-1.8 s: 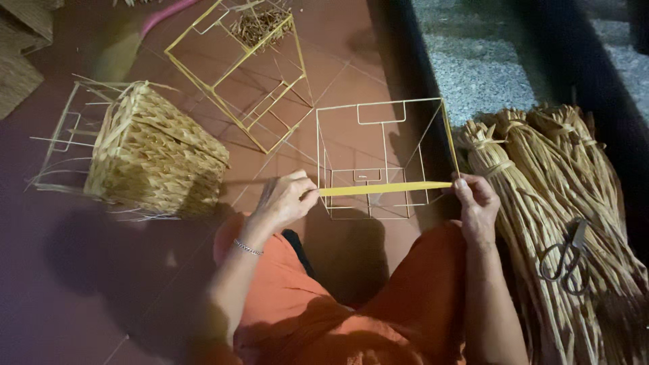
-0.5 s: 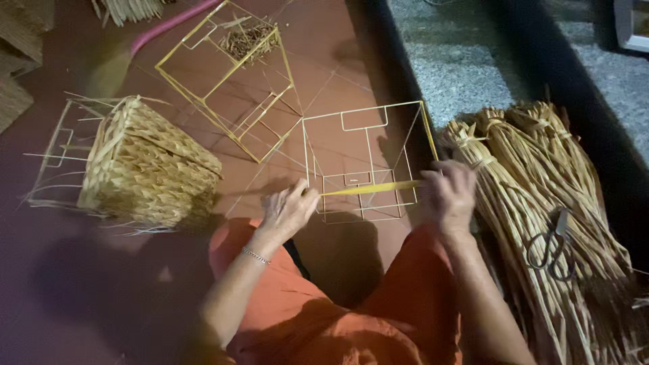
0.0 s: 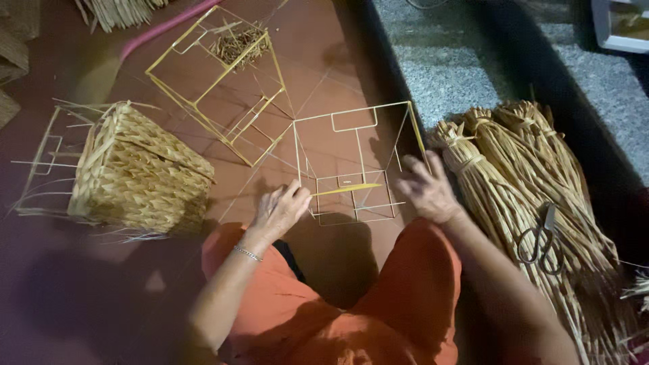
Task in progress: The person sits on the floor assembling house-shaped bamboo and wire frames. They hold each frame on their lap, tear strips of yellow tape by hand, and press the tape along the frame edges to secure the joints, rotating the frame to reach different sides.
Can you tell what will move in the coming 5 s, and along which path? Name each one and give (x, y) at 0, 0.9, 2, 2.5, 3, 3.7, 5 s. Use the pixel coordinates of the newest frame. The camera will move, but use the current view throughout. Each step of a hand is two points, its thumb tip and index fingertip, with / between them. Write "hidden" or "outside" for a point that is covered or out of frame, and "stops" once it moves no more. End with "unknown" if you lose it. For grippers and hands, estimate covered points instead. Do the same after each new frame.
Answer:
white rectangular wire frame: (357, 162) (359, 162) (352, 160) (345, 159) (340, 153) (328, 168) (342, 165)
roll of yellow tape: hidden hidden (291, 205) (292, 211) (304, 199) (358, 194) (256, 218)
left hand: (309, 201)/(301, 199) (311, 199)/(306, 200) (301, 211)/(294, 180) (283, 209)/(286, 213) (282, 199)/(296, 217) (351, 189)/(352, 198) (271, 217)/(260, 218)
right hand: (408, 191)/(399, 181) (356, 191)/(360, 186) (333, 192)/(337, 179) (306, 199)/(306, 192) (328, 158)/(328, 160) (406, 170)/(405, 175) (419, 167)/(420, 172)

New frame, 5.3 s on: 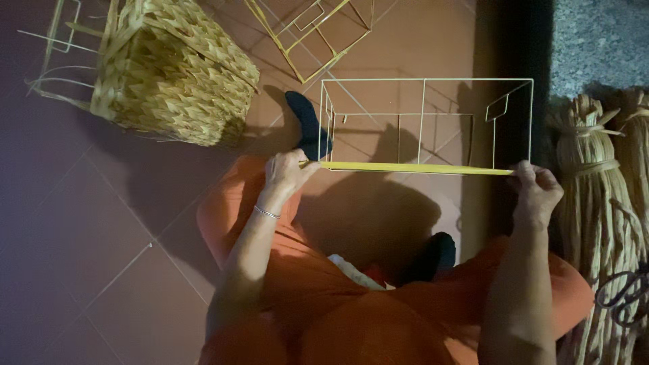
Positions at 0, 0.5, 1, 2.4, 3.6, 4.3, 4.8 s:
left hand: (320, 165)/(306, 163) (313, 166)/(320, 155) (344, 185)/(336, 182) (357, 197)/(351, 197) (361, 196)/(355, 194) stops
right hand: (526, 159)/(521, 165) (526, 158)/(524, 161) (517, 153)/(533, 152) (533, 131)/(535, 140) (490, 138)/(480, 144) (435, 156)/(426, 162) (419, 161)/(412, 161)

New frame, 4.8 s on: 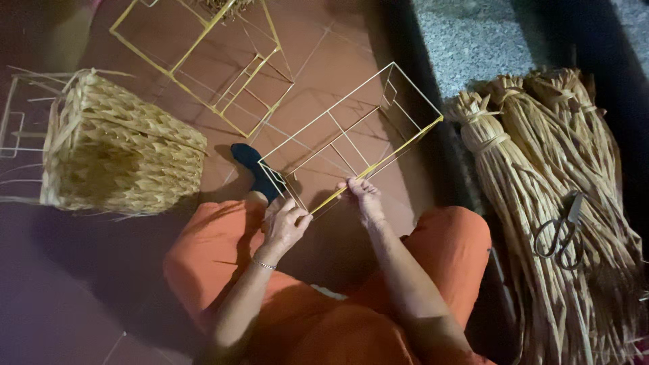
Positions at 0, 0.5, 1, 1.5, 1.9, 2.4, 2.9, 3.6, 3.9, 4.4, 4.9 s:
white rectangular wire frame: (351, 140) (349, 141) (349, 141) (350, 142) (346, 144) (344, 144) (346, 143) (342, 144) (343, 144) (289, 135) (322, 147)
roll of yellow tape: hidden hidden hidden hidden hidden hidden hidden (297, 234) (292, 234) (299, 169) (355, 187)
left hand: (311, 215)/(307, 217) (311, 217)/(305, 217) (308, 215)/(302, 219) (309, 215)/(306, 216) (311, 216)/(303, 218) (310, 218)/(297, 200) (300, 222)/(299, 220) (296, 220)/(292, 209) (299, 224)/(286, 218) (275, 186)/(284, 182) (346, 183)/(352, 182)
right hand: (349, 174)/(344, 175) (348, 174)/(347, 180) (352, 172)/(353, 175) (365, 163)/(369, 170) (357, 161)/(354, 170) (321, 191)/(324, 192) (326, 191)/(325, 199) (294, 224)/(298, 216) (293, 211)/(298, 207) (338, 131)/(337, 135) (396, 165)/(395, 168)

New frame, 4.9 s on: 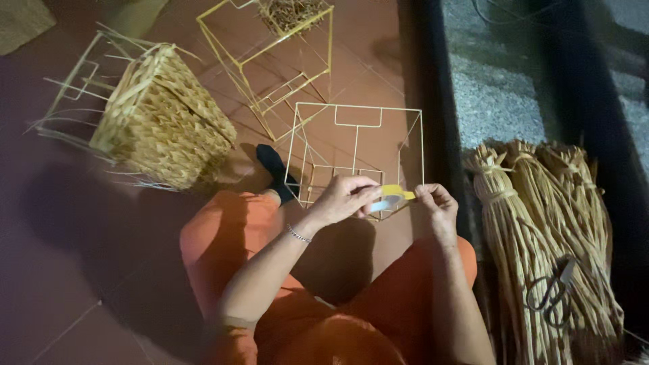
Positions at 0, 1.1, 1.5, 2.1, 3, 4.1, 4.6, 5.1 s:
white rectangular wire frame: (355, 160) (356, 159) (357, 159) (357, 157) (371, 160) stops
roll of yellow tape: (384, 198) (261, 194) hidden hidden hidden hidden (298, 220) (305, 219)
left hand: (378, 192)/(381, 193) (286, 186)/(260, 184) (288, 186)/(266, 185) (297, 191)/(293, 187) (321, 209)/(323, 206) (320, 212)/(310, 189) (296, 215)/(292, 216) (304, 217)/(295, 222)
right hand: (419, 191)/(417, 193) (420, 190)/(421, 192) (421, 190)/(421, 192) (360, 193)/(364, 185) (389, 201)/(387, 187) (365, 200)/(369, 195) (363, 196)/(365, 183) (309, 202)/(319, 205)

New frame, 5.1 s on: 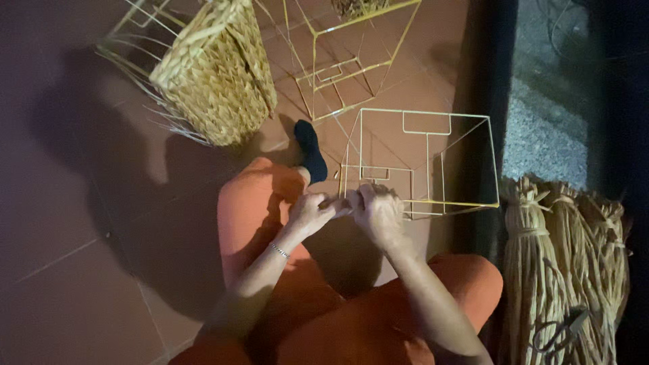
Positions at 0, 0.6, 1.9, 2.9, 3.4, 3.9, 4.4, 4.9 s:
white rectangular wire frame: (422, 165) (400, 155) (413, 167) (416, 167) (416, 163) (417, 160) (419, 161) (420, 168)
roll of yellow tape: (340, 208) (435, 195) (308, 179) hidden hidden hidden (336, 215) (333, 221)
left hand: (340, 205)/(328, 207) (414, 192)/(416, 204) (325, 185)/(310, 183) (327, 186)/(335, 180) (339, 195)/(333, 195) (346, 200)/(347, 195) (353, 205)/(349, 200) (350, 209)/(346, 206)
right hand: (355, 193)/(364, 198) (485, 178)/(475, 175) (484, 201)/(484, 201) (493, 199)/(494, 216) (477, 189)/(477, 194) (440, 185)/(440, 183) (462, 183)/(460, 179) (500, 184)/(495, 183)

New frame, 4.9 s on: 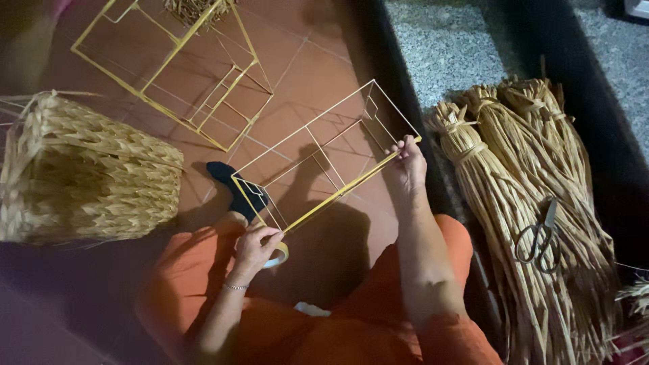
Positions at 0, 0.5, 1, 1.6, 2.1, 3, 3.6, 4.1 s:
white rectangular wire frame: (327, 158) (327, 159) (330, 155) (334, 154) (337, 154) (336, 158) (341, 155) (344, 153)
roll of yellow tape: (273, 254) (277, 253) (290, 251) (301, 252) (305, 253) (304, 250) (306, 249) hidden
left hand: (283, 235)/(279, 233) (285, 234)/(281, 232) (292, 237)/(287, 237) (305, 233)/(302, 233) (309, 232)/(305, 234) (309, 231)/(306, 231) (311, 228)/(305, 229) (305, 223)/(302, 223)
right hand: (410, 130)/(405, 131) (416, 126)/(408, 136) (386, 141)/(381, 142) (374, 152)/(366, 160) (354, 175)/(352, 178) (320, 203)/(312, 204) (337, 187)/(335, 193) (332, 218)/(336, 209)

